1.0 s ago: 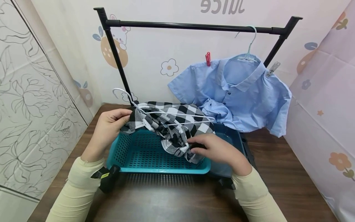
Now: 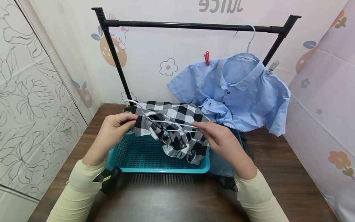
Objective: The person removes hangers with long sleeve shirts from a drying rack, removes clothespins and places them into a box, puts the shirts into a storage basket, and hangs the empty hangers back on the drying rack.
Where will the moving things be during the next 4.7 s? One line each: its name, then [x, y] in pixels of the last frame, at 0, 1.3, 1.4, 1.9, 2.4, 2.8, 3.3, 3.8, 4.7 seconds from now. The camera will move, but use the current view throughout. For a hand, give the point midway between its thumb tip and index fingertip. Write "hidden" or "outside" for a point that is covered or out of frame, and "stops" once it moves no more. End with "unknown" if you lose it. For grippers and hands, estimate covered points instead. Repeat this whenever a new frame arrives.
white wire hanger: [160, 121] [168, 124] [169, 123] [178, 119] [184, 116] [188, 115] [198, 113] [212, 109] [222, 103]
left hand: [141, 121] [143, 122] [142, 122] [140, 122] [140, 123] [140, 124] [137, 124] [135, 124] [140, 140]
right hand: [202, 129] [212, 125] [214, 124] [223, 121] [230, 118] [234, 116] [243, 115] [260, 113] [271, 111]

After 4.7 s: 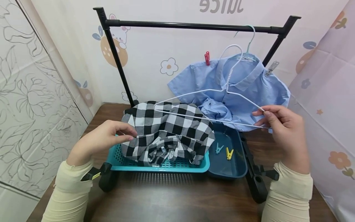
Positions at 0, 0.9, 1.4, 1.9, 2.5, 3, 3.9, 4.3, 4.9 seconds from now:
white wire hanger: [222, 103] [221, 102] [218, 103] [219, 103] [216, 104] [211, 105] [201, 97] [197, 87] [192, 67]
left hand: [139, 139] [140, 124] [129, 86] [127, 71] [125, 56] [124, 56] [123, 59] [122, 60] [122, 62]
right hand: [270, 111] [268, 110] [266, 110] [267, 110] [265, 111] [261, 111] [246, 103] [242, 92] [236, 71]

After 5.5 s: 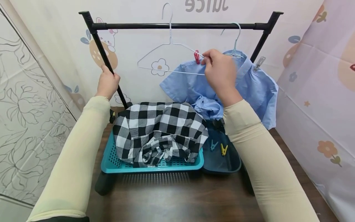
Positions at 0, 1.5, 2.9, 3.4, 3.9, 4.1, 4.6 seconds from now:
white wire hanger: [170, 55] [160, 69] stops
left hand: [113, 67] [114, 71] [116, 74] [117, 77] [125, 98] [128, 106] [129, 117]
right hand: [210, 54] [194, 73] [216, 84] [219, 92] [219, 100] [219, 104] [211, 114]

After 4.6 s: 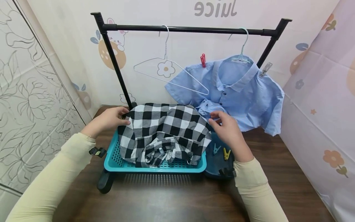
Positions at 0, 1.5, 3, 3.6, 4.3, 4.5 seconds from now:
left hand: [134, 117] [124, 115] [146, 147] [150, 131] [153, 111] [153, 112]
right hand: [215, 117] [210, 122] [185, 146] [189, 136] [180, 110] [182, 111]

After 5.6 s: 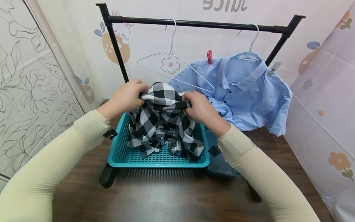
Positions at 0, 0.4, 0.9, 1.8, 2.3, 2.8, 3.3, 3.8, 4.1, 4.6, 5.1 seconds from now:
black and white checkered shirt: [165, 120] [164, 126] [166, 130] [165, 132] [163, 133] [162, 134] [164, 140] stops
left hand: [149, 98] [151, 120] [157, 143] [156, 145] [156, 112] [151, 109] [154, 147] [156, 150] [159, 140] [154, 143] [158, 133]
right hand: [191, 106] [192, 126] [189, 148] [187, 144] [178, 120] [183, 123] [182, 140] [178, 151] [177, 147] [177, 146] [181, 139]

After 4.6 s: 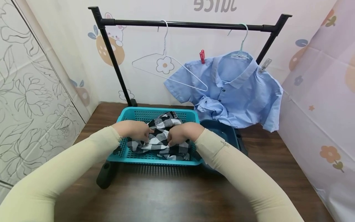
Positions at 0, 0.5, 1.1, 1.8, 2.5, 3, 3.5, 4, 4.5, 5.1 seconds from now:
left hand: [150, 143] [154, 133] [149, 129] [140, 107] [124, 89] [115, 71] [116, 60] [123, 63] [124, 67] [125, 69]
right hand: [173, 145] [176, 138] [187, 136] [209, 125] [234, 120] [253, 122] [273, 108] [287, 89] [281, 76] [272, 77]

